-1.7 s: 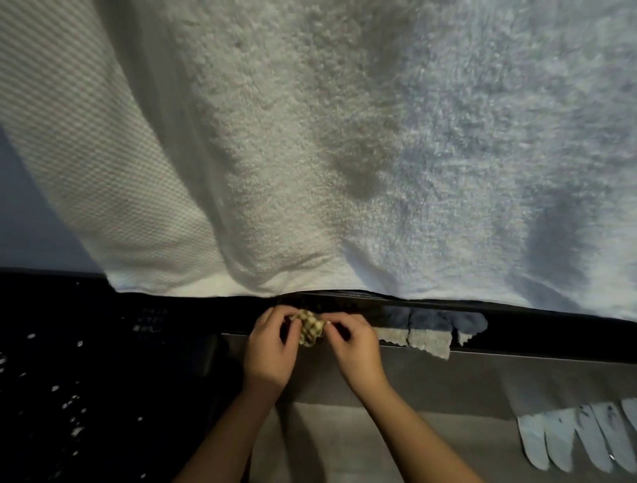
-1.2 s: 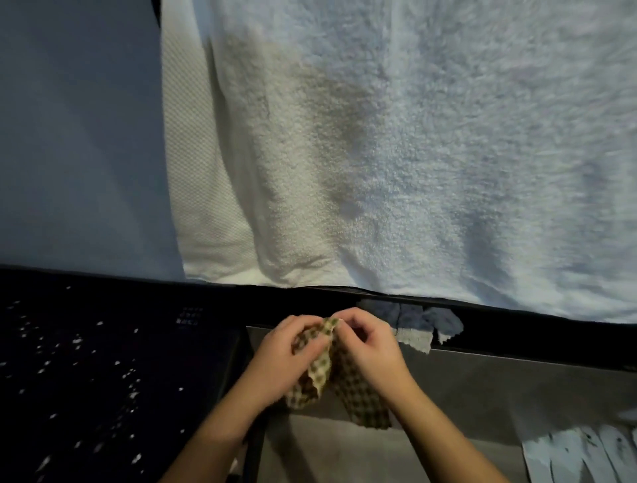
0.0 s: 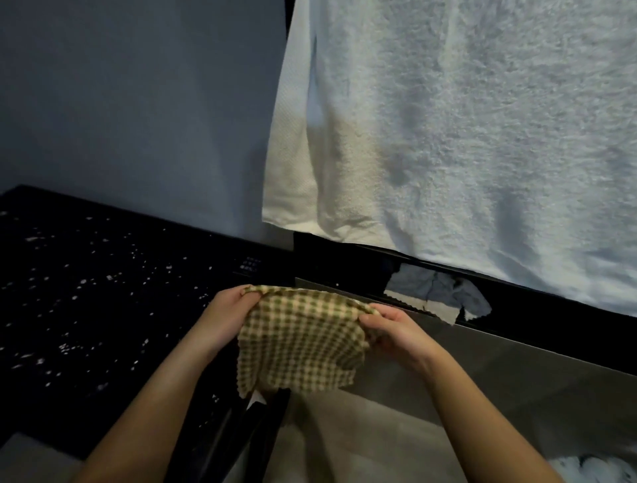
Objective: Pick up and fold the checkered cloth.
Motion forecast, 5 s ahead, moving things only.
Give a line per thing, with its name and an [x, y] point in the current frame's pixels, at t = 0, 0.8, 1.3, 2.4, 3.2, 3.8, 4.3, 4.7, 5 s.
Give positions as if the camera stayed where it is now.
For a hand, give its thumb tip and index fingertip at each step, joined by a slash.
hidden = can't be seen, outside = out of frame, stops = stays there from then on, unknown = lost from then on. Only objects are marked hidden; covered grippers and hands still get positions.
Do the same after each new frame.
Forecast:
green checkered cloth: [302, 337] [110, 408] [125, 475] [150, 476] [110, 473] [121, 468] [133, 457] [153, 453] [162, 405]
left hand: [259, 288]/[276, 299] [54, 358]/[65, 370] [72, 455]/[64, 465] [94, 458]/[90, 455] [115, 447]/[107, 444] [128, 443]/[127, 438] [118, 414]/[143, 407] [136, 404]/[162, 399] [142, 383]/[154, 381]
right hand: [355, 318]/[348, 316] [200, 368]/[192, 373] [191, 463]/[186, 482] [212, 466]/[204, 465] [125, 439]/[111, 455] [138, 432]/[125, 444] [161, 426]/[154, 420] [164, 413]/[158, 406] [197, 375]/[169, 382]

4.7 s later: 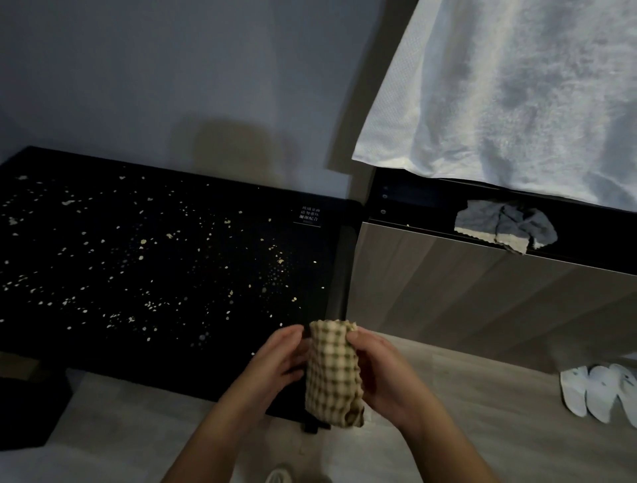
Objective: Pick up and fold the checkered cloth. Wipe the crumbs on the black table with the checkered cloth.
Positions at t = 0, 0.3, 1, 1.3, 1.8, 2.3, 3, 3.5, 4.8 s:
green checkered cloth: [333, 372] [321, 333] [278, 244] [288, 232] [290, 205] [310, 209] [323, 218] [332, 194] [271, 212]
left hand: [301, 334]/[311, 330] [290, 318]/[297, 316] [263, 234]/[267, 230] [263, 223]/[276, 223] [281, 211]/[287, 194] [296, 214]/[300, 205] [290, 227]/[297, 204] [278, 226]/[277, 196] [253, 241]/[258, 206]
right hand: [342, 336]/[325, 333] [349, 304]/[328, 312] [292, 245]/[294, 237] [313, 237]/[308, 232] [309, 198]/[289, 223] [310, 211]/[316, 203] [331, 226]/[323, 218] [339, 202]/[334, 195] [283, 215]/[271, 212]

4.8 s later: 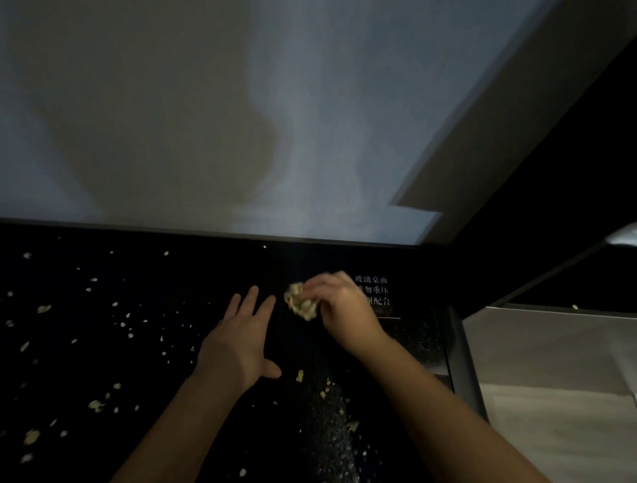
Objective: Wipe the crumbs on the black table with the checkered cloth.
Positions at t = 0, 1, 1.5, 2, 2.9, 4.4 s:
green checkered cloth: [302, 301] [392, 421] [429, 361] [445, 383] [437, 332] [356, 346]
left hand: [278, 370]/[273, 289] [327, 407]/[336, 322] [336, 414]/[339, 324] [348, 399]/[346, 328] [360, 395]/[362, 315] [298, 402]/[306, 358]
right hand: [325, 302]/[301, 300] [416, 415]/[384, 410] [452, 372]/[428, 361] [469, 389]/[443, 377] [453, 360]/[442, 339] [382, 364]/[362, 339]

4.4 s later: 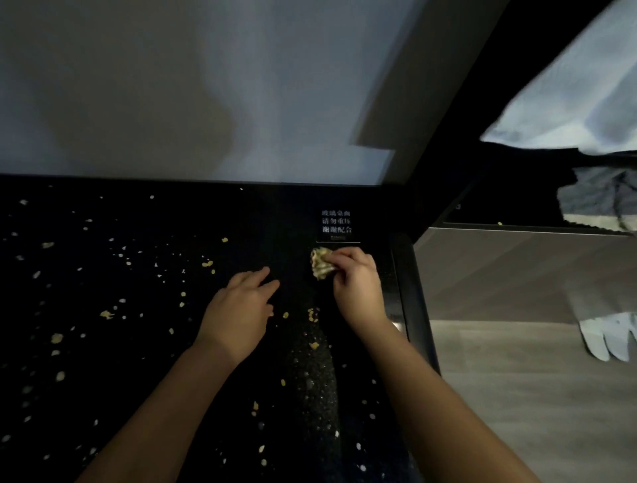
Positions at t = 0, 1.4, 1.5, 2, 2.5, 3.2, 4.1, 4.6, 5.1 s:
green checkered cloth: [321, 263] [355, 329] [370, 315] [381, 402] [325, 307] [296, 456] [372, 405] outside [426, 421]
pale yellow crumbs: [313, 321] [313, 321] [313, 321] [334, 403] [325, 404] [269, 452] [345, 471] outside outside
left hand: [273, 303]/[280, 272] [271, 399]/[278, 313] [271, 402]/[283, 317] [283, 433]/[292, 340] [264, 421]/[265, 328] [264, 449]/[258, 346] outside/[296, 381] outside/[306, 402] outside/[304, 410]
right hand: [343, 276]/[327, 257] [376, 334]/[351, 323] [391, 322]/[367, 309] [400, 401]/[374, 390] [342, 316]/[327, 299] [321, 442]/[288, 451] [388, 409]/[368, 395] outside [439, 429]/[422, 416]

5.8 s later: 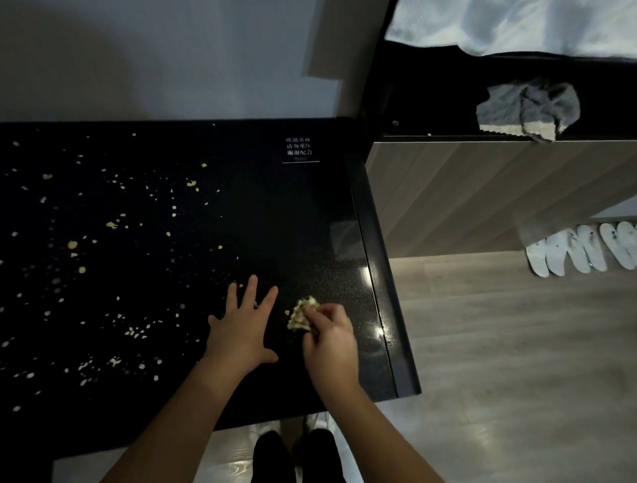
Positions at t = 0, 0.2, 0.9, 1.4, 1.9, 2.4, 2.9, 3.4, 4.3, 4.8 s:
green checkered cloth: [303, 315] [343, 311] [309, 340] [335, 325] [295, 320] [286, 283] [221, 232] [281, 268] [269, 342] [257, 356]
pale yellow crumbs: [289, 314] [300, 326] [293, 324] [268, 323] stops
left hand: [276, 356]/[274, 283] [271, 367]/[270, 290] [264, 374]/[269, 296] [254, 369]/[257, 291] [243, 342]/[234, 281] [283, 301]/[278, 292] [219, 216]/[218, 211] [265, 266]/[283, 249] [268, 341]/[275, 348] [249, 371]/[262, 368]
right hand: [310, 331]/[304, 304] [354, 331]/[344, 303] [315, 361]/[311, 330] [334, 346]/[343, 317] [296, 327]/[293, 301] [291, 291]/[291, 272] [314, 268]/[304, 244] [318, 280]/[306, 248] [330, 315]/[305, 291] [347, 337]/[319, 309]

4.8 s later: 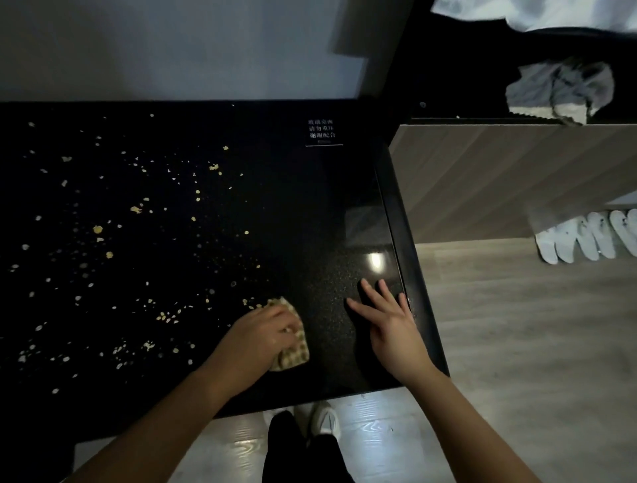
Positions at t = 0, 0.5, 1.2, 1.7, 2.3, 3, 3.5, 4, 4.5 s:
green checkered cloth: [289, 341] [335, 379] [249, 221] [231, 99] [245, 151] [275, 174] [222, 118] [236, 175] [205, 134]
left hand: [281, 355]/[295, 352] [330, 403]/[343, 395] [227, 220]/[247, 216] [209, 99]/[224, 91] [226, 156]/[241, 151] [253, 193]/[273, 177] [199, 126]/[217, 114] [217, 191]/[235, 179] [184, 140]/[201, 132]
right hand: [376, 322]/[348, 295] [396, 343]/[366, 316] [312, 229]/[300, 201] [281, 139]/[277, 116] [277, 137]/[276, 119] [308, 156]/[307, 133] [275, 159]/[270, 134] [271, 163]/[269, 138] [268, 168]/[265, 143]

